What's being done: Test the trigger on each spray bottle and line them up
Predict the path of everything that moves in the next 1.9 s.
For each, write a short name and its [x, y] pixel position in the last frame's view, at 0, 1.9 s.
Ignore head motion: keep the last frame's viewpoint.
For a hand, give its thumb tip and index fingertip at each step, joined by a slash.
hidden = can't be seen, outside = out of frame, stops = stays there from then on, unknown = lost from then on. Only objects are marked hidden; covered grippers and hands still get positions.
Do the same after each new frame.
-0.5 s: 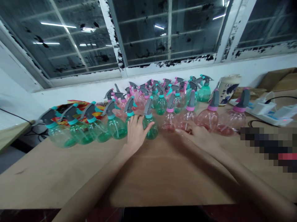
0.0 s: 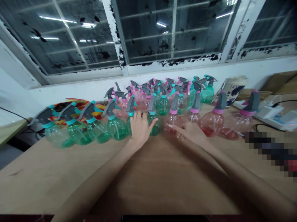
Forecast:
pink spray bottle with grey trigger: [173, 120] [141, 166]
left hand: [157, 119]/[147, 115] [144, 152]/[150, 138]
right hand: [171, 125]/[176, 124] [190, 176]/[191, 154]

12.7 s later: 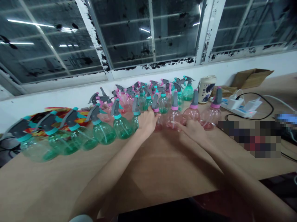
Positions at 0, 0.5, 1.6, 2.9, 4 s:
pink spray bottle with grey trigger: [174, 116] [174, 118] [133, 157] hidden [118, 162]
left hand: [159, 115]/[150, 109] [151, 120]/[143, 107] [136, 142]/[135, 139] unknown
right hand: [174, 121]/[182, 120] [172, 122]/[181, 118] [146, 176]/[152, 154] [173, 164]/[179, 147] [175, 164]/[175, 145]

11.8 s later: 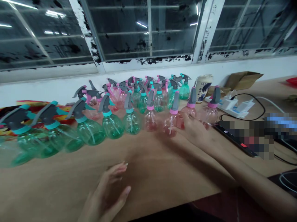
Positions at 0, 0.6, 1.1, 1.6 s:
right hand: [172, 126]/[177, 115] [172, 119]/[173, 107] [195, 114]/[197, 108] [190, 118]/[195, 111]

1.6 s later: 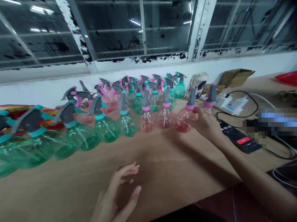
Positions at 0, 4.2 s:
right hand: [187, 118]/[191, 111] [171, 172]/[170, 152]

